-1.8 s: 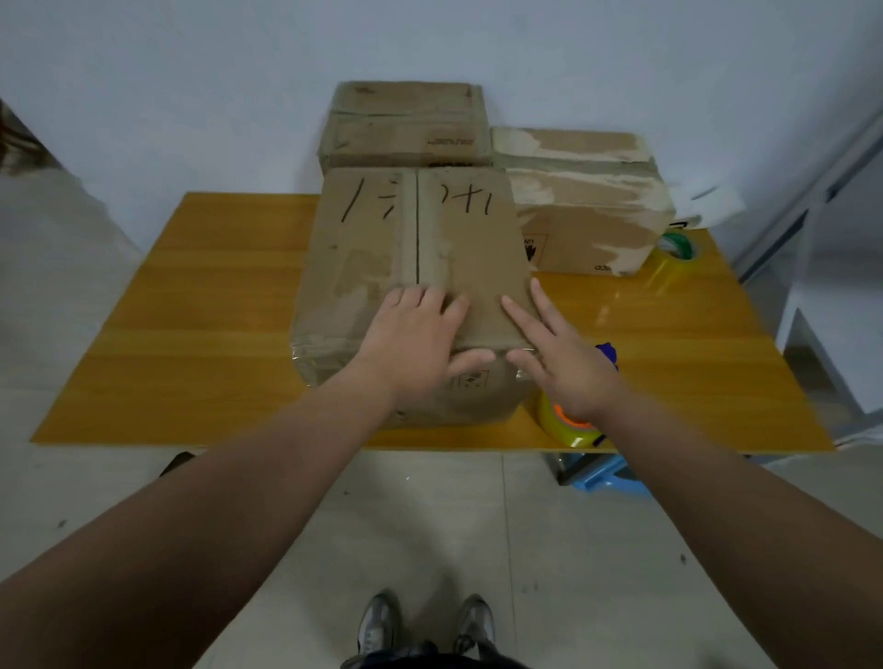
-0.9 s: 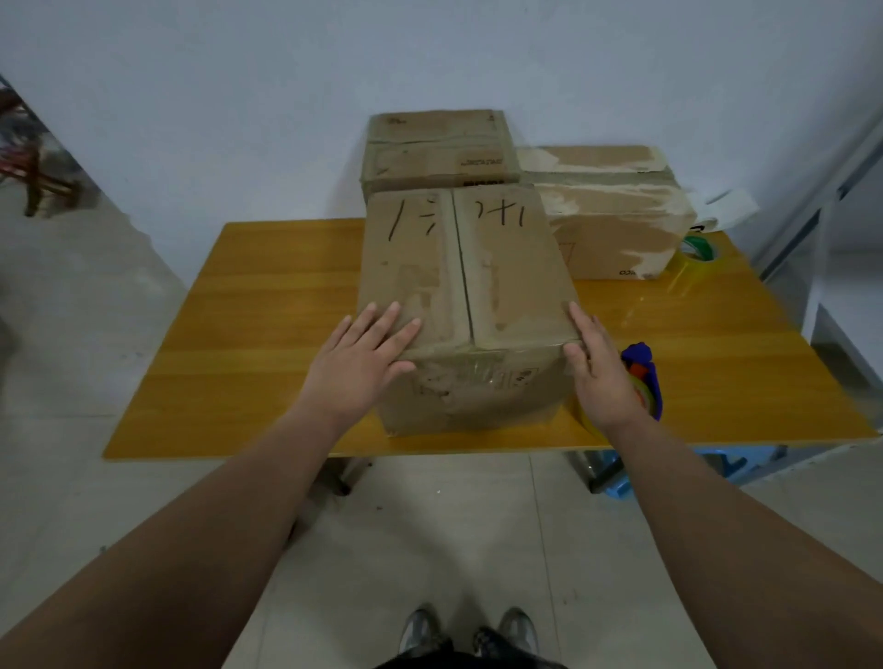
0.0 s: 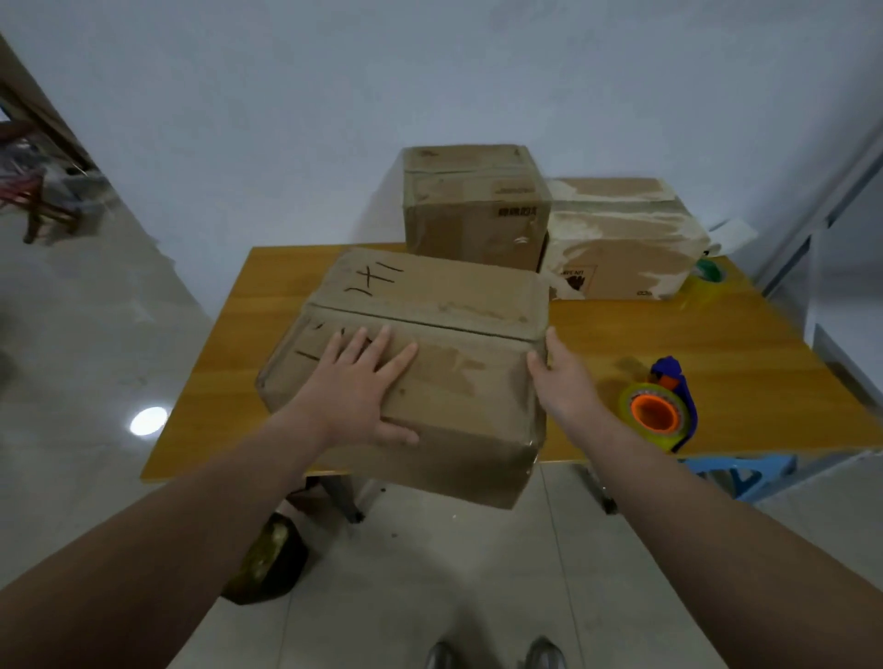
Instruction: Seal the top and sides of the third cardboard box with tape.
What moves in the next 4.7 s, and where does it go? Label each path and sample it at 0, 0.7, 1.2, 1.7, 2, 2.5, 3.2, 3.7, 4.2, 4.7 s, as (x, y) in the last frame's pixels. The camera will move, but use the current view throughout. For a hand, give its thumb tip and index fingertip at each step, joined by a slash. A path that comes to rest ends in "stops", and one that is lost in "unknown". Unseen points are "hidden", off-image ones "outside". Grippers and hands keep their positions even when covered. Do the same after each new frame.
cardboard box with black handwriting: (414, 370) (445, 355) (453, 366) (513, 326) (513, 310) (523, 313) (520, 326) stops
blue and orange tape dispenser with tape roll: (660, 408) (660, 408) (660, 408) (660, 408) (658, 407) (657, 418) (652, 391) (552, 410) (575, 370) (559, 346)
left hand: (420, 431)/(414, 333) (386, 376)/(419, 357) (449, 448)/(472, 392) (593, 388)/(581, 336) (589, 372)/(570, 327) (596, 373)/(593, 342) (683, 317)/(657, 374) (512, 337)/(507, 364) (401, 363)/(378, 394) (401, 356)/(372, 382)
right hand: (532, 347)/(558, 324) (512, 350)/(590, 328) (527, 349)/(577, 316) (658, 357)/(641, 372) (670, 406)/(702, 381) (666, 426)/(686, 407) (656, 403)/(683, 335) (544, 436)/(579, 331) (557, 395)/(524, 334) (532, 362)/(494, 318)

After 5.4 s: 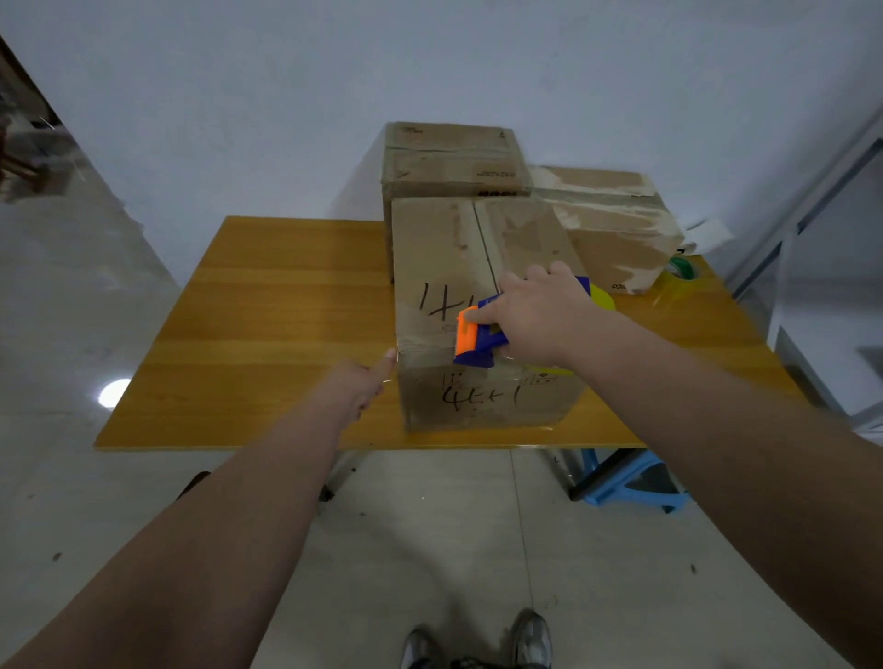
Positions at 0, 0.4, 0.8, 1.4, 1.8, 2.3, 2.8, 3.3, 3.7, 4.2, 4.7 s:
cardboard box with black handwriting: (486, 310) (486, 310) (486, 313) (489, 309) (487, 309) (490, 308) (497, 308) (498, 309) (500, 311) stops
blue and orange tape dispenser with tape roll: (521, 331) (519, 335) (521, 335) (521, 334) (519, 334) (518, 337) (644, 320) (633, 327) (631, 333) (691, 327) (694, 332)
left hand: (393, 349)/(380, 395) (377, 328)/(330, 331) (413, 409)/(375, 380) (408, 365)/(423, 306) (420, 384)/(425, 300) (454, 378)/(436, 312) (442, 372)/(431, 315) (530, 375)/(524, 313) (500, 368)/(484, 310) (533, 379)/(543, 316) (578, 393)/(574, 321)
right hand: (494, 337)/(465, 313) (494, 339)/(466, 317) (490, 344)/(464, 316) (491, 339)/(466, 320) (493, 337)/(466, 320) (485, 356)/(460, 312) (609, 342)/(569, 289) (594, 340)/(561, 312) (592, 344)/(559, 307) (659, 351)/(612, 304) (661, 346)/(624, 317)

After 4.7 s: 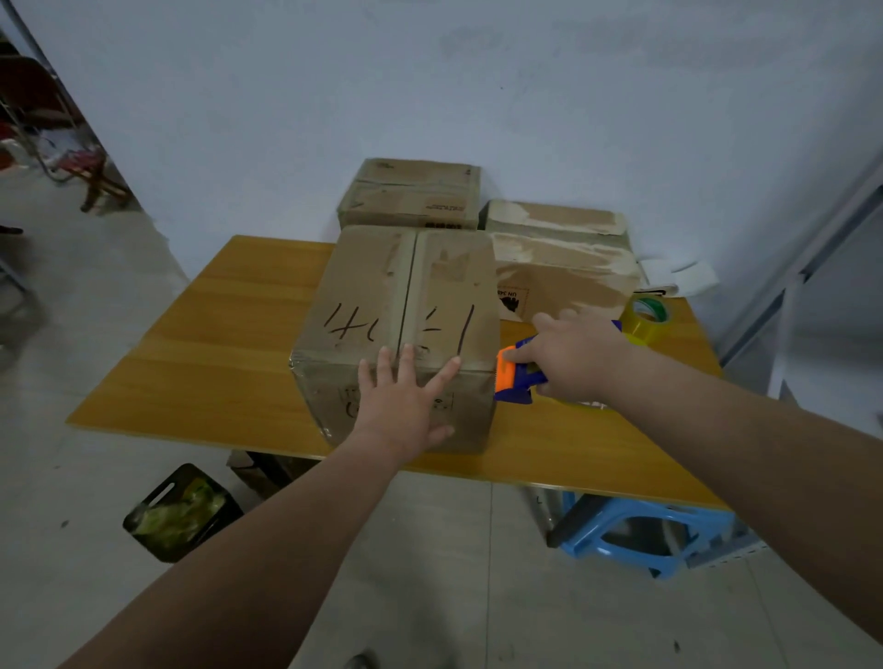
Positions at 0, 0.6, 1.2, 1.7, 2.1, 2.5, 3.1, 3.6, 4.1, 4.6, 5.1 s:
cardboard box with black handwriting: (403, 338) (403, 336) (411, 338) (412, 333) (414, 331) (412, 329) (419, 324) (420, 322) (417, 328) (411, 330) (409, 333)
blue and orange tape dispenser with tape roll: (552, 368) (563, 365) (647, 376) (608, 400) (590, 406) (577, 403) (557, 431) (542, 435) stops
left hand: (455, 419)/(455, 348) (474, 413)/(487, 348) (486, 401)/(498, 346) (493, 382)/(509, 340) (508, 378)/(512, 340) (507, 380)/(511, 340) (515, 383)/(504, 342) (525, 385)/(497, 350) (469, 398)/(470, 345) (458, 394)/(464, 342) (460, 400)/(465, 343)
right hand: (528, 379)/(500, 348) (533, 383)/(496, 337) (624, 406)/(588, 348) (575, 408)/(570, 389) (557, 409)/(554, 388) (550, 408)/(545, 383) (565, 404)/(575, 434) (541, 383)/(497, 406) (524, 385)/(537, 377) (496, 389)/(497, 396) (508, 390)/(500, 400)

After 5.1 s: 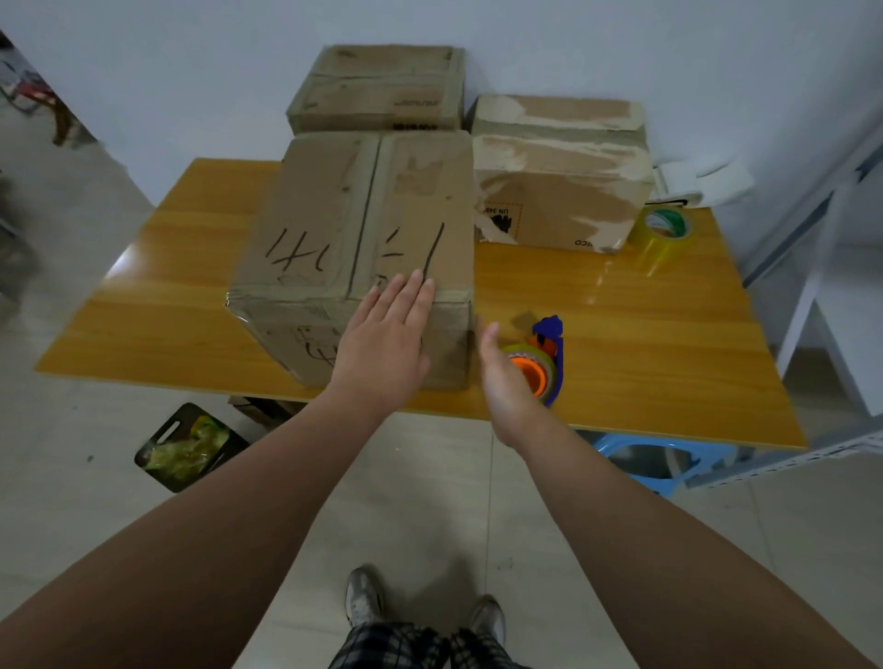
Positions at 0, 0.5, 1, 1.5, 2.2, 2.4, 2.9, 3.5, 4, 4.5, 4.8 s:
cardboard box with black handwriting: (359, 259) (360, 262) (359, 258) (360, 260) (347, 257) (323, 252) (328, 247) (335, 248) (333, 242) (352, 245) (353, 243)
left hand: (426, 337)/(428, 269) (426, 344)/(431, 267) (429, 343)/(434, 268) (426, 343)/(434, 272) (232, 304)/(254, 258) (237, 311)/(263, 265) (263, 319)/(288, 261) (336, 286)/(356, 244) (374, 301)/(389, 240) (427, 319)/(429, 247) (469, 306)/(475, 245)
right hand: (483, 323)/(478, 334) (460, 323)/(488, 328) (455, 324)/(479, 309) (441, 313)/(478, 303) (369, 339)/(371, 258) (248, 306)/(287, 250) (270, 314)/(299, 253) (353, 278)/(398, 239) (417, 277)/(435, 240) (439, 329)/(455, 266) (468, 274)/(471, 256)

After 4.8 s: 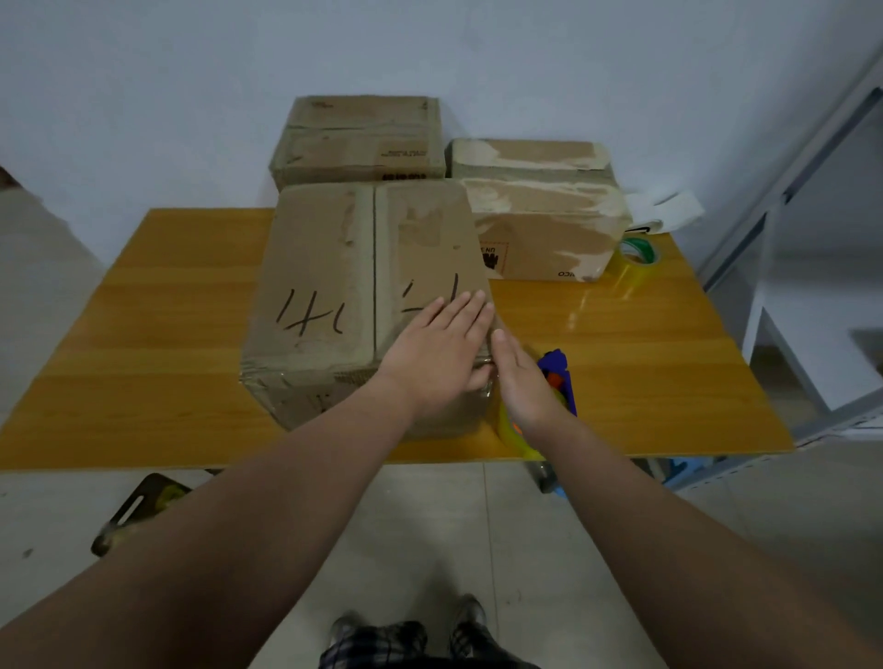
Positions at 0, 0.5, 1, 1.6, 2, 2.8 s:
cardboard box with black handwriting: (370, 303) (372, 317) (303, 343) (177, 357) (48, 293) (138, 166)
left hand: (496, 358)/(493, 296) (314, 378)/(322, 319) (241, 447)/(266, 380) (70, 368)/(65, 302) (60, 335)/(75, 286) (155, 192)/(163, 160)
right hand: (493, 327)/(487, 306) (505, 332)/(511, 328) (342, 371)/(420, 394) (315, 329)/(345, 328) (112, 340)/(172, 257) (213, 191)/(229, 171)

